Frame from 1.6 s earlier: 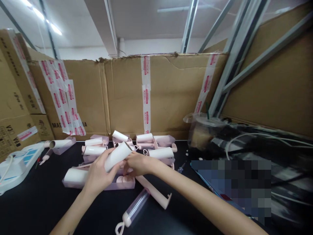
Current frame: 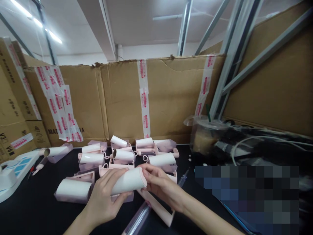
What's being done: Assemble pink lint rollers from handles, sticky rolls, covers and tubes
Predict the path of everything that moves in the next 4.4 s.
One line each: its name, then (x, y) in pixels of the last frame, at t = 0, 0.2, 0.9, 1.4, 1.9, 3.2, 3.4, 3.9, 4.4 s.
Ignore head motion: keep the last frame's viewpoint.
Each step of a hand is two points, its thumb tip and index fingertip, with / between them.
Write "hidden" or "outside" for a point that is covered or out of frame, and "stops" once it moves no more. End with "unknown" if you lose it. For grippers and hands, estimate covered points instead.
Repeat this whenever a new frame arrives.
white sticky roll: (127, 181) (116, 168) (97, 159) (98, 158) (119, 171) (161, 141) (169, 137) (156, 160) (150, 162)
pink roller frame with heart-loop handle: (153, 203) (153, 203) (153, 203) (153, 203) (153, 203) (153, 203) (162, 216) (148, 179) (143, 177)
round pink end cap: (143, 178) (127, 160) (78, 155) (77, 155) (100, 170) (146, 130) (155, 124) (136, 157) (130, 159)
round pink end cap: (114, 194) (114, 194) (114, 194) (117, 192) (138, 174) hidden hidden hidden hidden
left hand: (126, 189)/(128, 170) (119, 177)/(117, 159) (96, 157)/(88, 148) (93, 156)/(92, 149) (117, 176)/(100, 163) (155, 223)/(150, 196) (148, 222)/(151, 216) (146, 195)/(128, 164) (143, 191)/(121, 165)
right hand: (142, 171)/(138, 169) (143, 155)/(132, 162) (126, 174)/(120, 171) (117, 194)/(118, 188) (140, 172)/(127, 161) (175, 147)/(171, 148) (182, 144)/(174, 144) (171, 156)/(175, 161) (163, 161)/(166, 165)

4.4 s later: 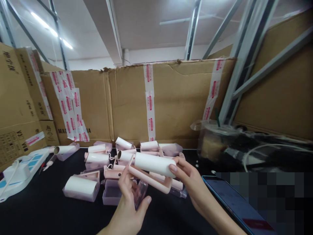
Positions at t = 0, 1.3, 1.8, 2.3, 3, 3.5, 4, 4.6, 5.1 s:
white sticky roll: (155, 164) (143, 184) (147, 189) (148, 190) (139, 175) (153, 177) (171, 175) (157, 187) (146, 205)
pink roller frame with heart-loop handle: (147, 180) (143, 199) (148, 207) (150, 208) (141, 191) (156, 186) (174, 159) (159, 172) (145, 194)
translucent purple cover: (114, 193) (114, 193) (114, 193) (114, 193) (114, 193) (114, 193) (114, 193) (160, 209) (148, 212)
round pink end cap: hidden (163, 188) (167, 193) (167, 192) (160, 175) hidden hidden hidden hidden
left hand: (147, 193)/(126, 166) (134, 173)/(138, 176) (138, 177)/(145, 182) (138, 178)/(146, 184) (125, 163)/(137, 164) (120, 169)/(150, 174) (113, 202)/(115, 196) outside/(144, 190) (132, 214)/(130, 176)

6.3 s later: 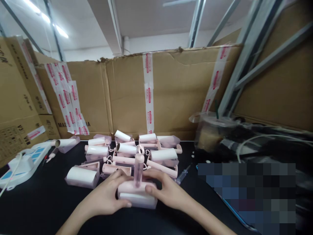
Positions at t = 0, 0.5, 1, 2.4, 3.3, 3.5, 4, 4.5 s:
white sticky roll: (137, 199) (62, 153) (77, 159) stops
pink roller frame with heart-loop handle: (137, 188) (58, 148) (74, 153) stops
translucent purple cover: (137, 202) (63, 156) (78, 161) stops
clear tube handle with heart loop: (109, 176) (109, 176) (109, 176) (109, 176) (124, 182) (102, 156) (125, 175) (121, 167)
pink roller frame: (116, 169) (116, 169) (116, 169) (116, 169) (135, 179) (134, 176) (140, 164) (141, 163)
left hand: (127, 205)/(132, 182) (59, 156)/(55, 147) (73, 160)/(71, 154) (74, 149)/(65, 146) (120, 193)/(125, 182) (104, 162)/(103, 152) (128, 179)/(129, 173) (118, 160)/(121, 154)
right hand: (144, 183)/(138, 174) (159, 159)/(154, 162) (159, 160)/(154, 162) (159, 162)/(157, 166) (142, 188)/(140, 183) (146, 180)/(137, 165) (142, 169)/(139, 162) (145, 163)/(140, 157)

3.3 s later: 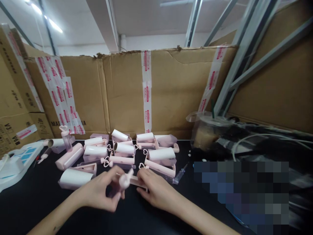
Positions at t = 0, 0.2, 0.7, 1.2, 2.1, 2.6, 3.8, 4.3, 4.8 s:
clear tube handle with heart loop: (123, 183) (99, 157) (124, 176) (120, 167) (125, 173) (124, 173) (120, 190) (121, 192) (117, 194)
pink roller frame: (136, 181) (135, 178) (143, 166) (144, 164) (141, 167) (139, 173) (133, 194) (133, 196) (130, 193)
left hand: (119, 195)/(124, 183) (102, 163)/(102, 152) (127, 180)/(128, 173) (116, 160)/(120, 154) (127, 178)/(129, 166) (125, 179)/(130, 169) (123, 193)/(124, 189) (123, 195)/(124, 190) (122, 197)/(118, 192)
right hand: (141, 188)/(139, 184) (145, 180)/(136, 165) (142, 169)/(139, 161) (145, 163)/(140, 157) (142, 170)/(136, 157) (138, 179)/(135, 161) (160, 161)/(157, 162) (165, 158)/(162, 148) (167, 159)/(166, 146)

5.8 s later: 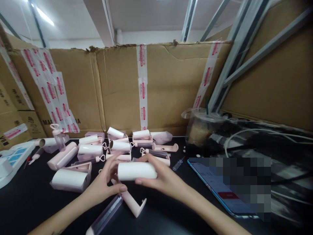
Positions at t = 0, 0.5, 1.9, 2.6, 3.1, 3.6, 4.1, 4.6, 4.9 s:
white sticky roll: (137, 172) (121, 163) (116, 158) (111, 181) (114, 194) (114, 181) (110, 165) stops
translucent purple cover: (140, 181) (141, 173) stops
round pink end cap: hidden (143, 173) (143, 173) (145, 172) (132, 167) (118, 154) (99, 156) (97, 161) (98, 161)
round pink end cap: hidden hidden (151, 178) (151, 178) (151, 178) (151, 178) (135, 158) (131, 169) (133, 170)
left hand: (126, 182)/(123, 155) (115, 162)/(119, 156) (111, 160)/(114, 157) (117, 168)/(122, 165) (122, 179)/(126, 163) (116, 166)/(111, 151) (112, 162)/(103, 150) (113, 165)/(96, 154) (113, 166)/(97, 154)
right hand: (139, 182)/(139, 162) (147, 174)/(139, 169) (146, 148)/(146, 152) (147, 178)/(140, 166) (135, 188)/(126, 166) (152, 175)/(147, 174) (138, 156)/(144, 156) (133, 172)/(133, 161) (133, 173)/(132, 160)

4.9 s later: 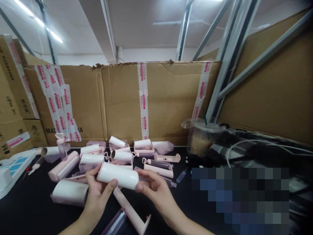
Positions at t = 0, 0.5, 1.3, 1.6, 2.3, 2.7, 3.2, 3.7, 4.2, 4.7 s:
clear tube handle with heart loop: (114, 223) (114, 223) (114, 223) (99, 231) (117, 220) (118, 220) (116, 221) (116, 218) (120, 219) (122, 223)
pink roller frame: (130, 210) (130, 210) (131, 214) (122, 218) (132, 197) (129, 195) (125, 197) (123, 197) (126, 202) (130, 205)
white sticky roll: (119, 176) (125, 181) (149, 153) (143, 163) (136, 177) (132, 179) (129, 182) (125, 183) (129, 189) (131, 191)
round pink end cap: (100, 172) (108, 171) (134, 141) (126, 154) (117, 172) hidden hidden hidden hidden hidden
round pink end cap: (137, 181) (142, 190) hidden hidden hidden hidden hidden (139, 187) (141, 192) (143, 193)
left hand: (117, 177)/(101, 164) (118, 176)/(112, 174) (126, 196)/(125, 188) (123, 201)/(128, 192) (118, 179)/(123, 165) (115, 169)/(121, 167) (114, 169)/(117, 161) (116, 171)/(118, 167) (119, 176)/(120, 173) (121, 179)/(122, 176)
right hand: (137, 185)/(135, 171) (137, 198)/(133, 176) (162, 157)/(154, 152) (156, 164)/(150, 163) (147, 173)/(149, 174) (142, 182)/(144, 178) (139, 190)/(140, 182) (138, 187)/(140, 194) (138, 190)/(147, 199) (139, 191)/(147, 200)

